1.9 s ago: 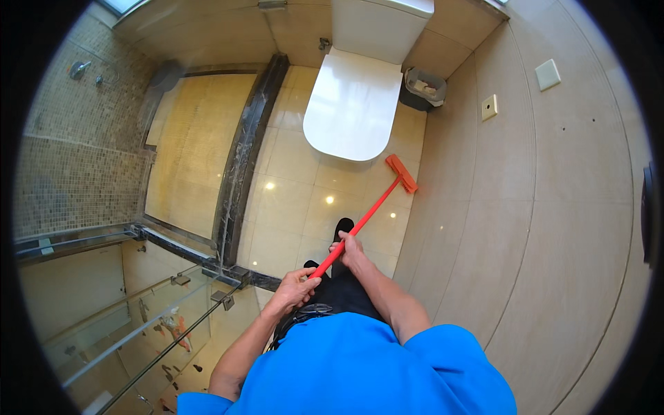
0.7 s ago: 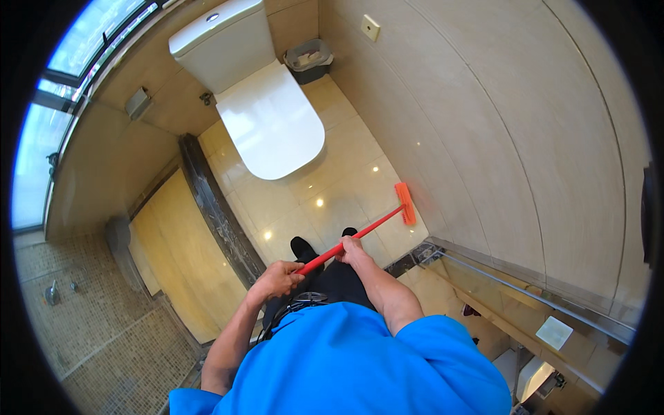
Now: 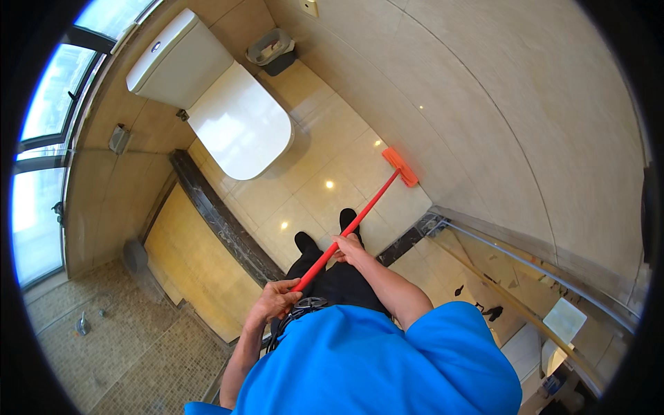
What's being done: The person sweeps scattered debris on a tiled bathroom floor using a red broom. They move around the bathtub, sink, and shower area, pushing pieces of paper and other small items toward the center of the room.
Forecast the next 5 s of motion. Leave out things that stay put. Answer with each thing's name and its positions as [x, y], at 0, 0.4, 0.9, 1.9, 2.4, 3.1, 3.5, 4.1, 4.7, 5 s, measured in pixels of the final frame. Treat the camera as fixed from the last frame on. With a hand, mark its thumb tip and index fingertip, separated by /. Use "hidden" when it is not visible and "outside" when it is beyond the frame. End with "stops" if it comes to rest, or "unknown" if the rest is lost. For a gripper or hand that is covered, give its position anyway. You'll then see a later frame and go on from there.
red broom: [360, 217] [350, 229] [347, 233] [372, 254] [361, 250] [324, 224] [296, 193] [271, 159] [257, 147] [257, 149]
left hand: [299, 295]/[298, 282] [297, 300]/[296, 287] [300, 304]/[299, 291] [320, 317]/[319, 306] [309, 318]/[310, 308] [279, 293]/[281, 285] [256, 257]/[260, 249] [242, 234]/[246, 228] [232, 208]/[236, 205] [236, 209]/[239, 207]
right hand: [332, 235]/[333, 243] [329, 240]/[331, 245] [330, 244]/[331, 250] [354, 262]/[355, 270] [341, 261]/[342, 268] [316, 233]/[318, 242] [300, 201]/[302, 211] [302, 155]/[308, 161] [305, 146]/[308, 149] [302, 142]/[306, 146]

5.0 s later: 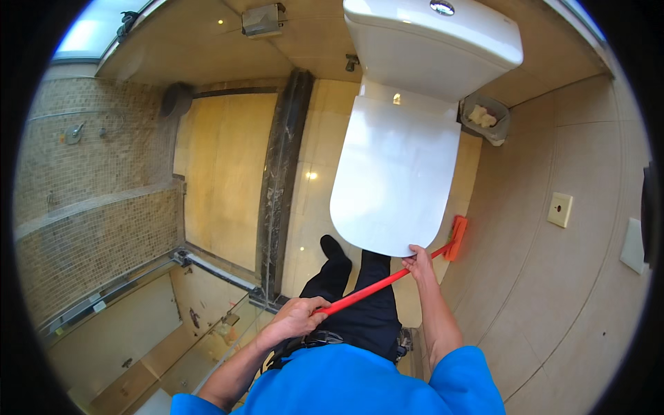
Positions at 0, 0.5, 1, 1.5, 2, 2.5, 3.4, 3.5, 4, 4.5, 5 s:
red broom: [390, 280] [388, 281] [400, 270] [401, 266] [401, 270] [391, 281] [390, 282] [392, 279] [397, 273] [402, 263] [411, 242]
white toilet lid: [394, 176] [400, 159] [415, 120] [415, 115] [410, 140] [406, 151] [398, 173] [398, 172] [396, 175] [397, 173] [395, 168]
left hand: [326, 315]/[327, 306] [339, 311]/[340, 302] [339, 308]/[339, 298] [343, 308]/[342, 298] [342, 306]/[341, 295] [339, 311]/[338, 297] [337, 312]/[333, 297] [335, 311]/[331, 297] [337, 308]/[331, 295] [357, 299]/[351, 285] [398, 262]/[375, 255]
right hand: [412, 245]/[410, 246] [483, 209]/[476, 214] [510, 149]/[501, 157] [513, 153]/[499, 162] [497, 185]/[487, 192] [488, 199]/[480, 205] [417, 240]/[415, 245] [414, 241]/[413, 246] [409, 240]/[411, 243] [421, 235]/[425, 234] [465, 49]/[466, 38]

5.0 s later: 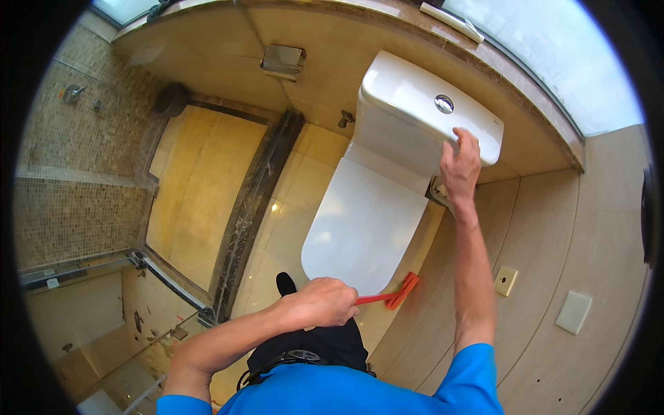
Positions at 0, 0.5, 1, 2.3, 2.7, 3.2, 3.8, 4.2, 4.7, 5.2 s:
red broom: [369, 299] [371, 292] [353, 312] [368, 309] [384, 303] [382, 310] [324, 357] [345, 344] [336, 347] [291, 366]
left hand: [357, 314]/[338, 306] [362, 299]/[344, 290] [339, 318]/[325, 310] [307, 359]/[308, 348] [344, 367]/[346, 355] [352, 366]/[352, 352] [287, 401]/[291, 392] [317, 387]/[318, 374] [306, 392]/[309, 381] [269, 411]/[270, 401]
right hand: [450, 146]/[454, 136] [447, 122]/[445, 117] [431, 187]/[433, 186] [349, 308]/[345, 313] [368, 305]/[366, 308] [372, 311]/[375, 307] [313, 359]/[316, 358] [343, 339]/[342, 341] [332, 345]/[331, 347] [288, 368]/[292, 371]

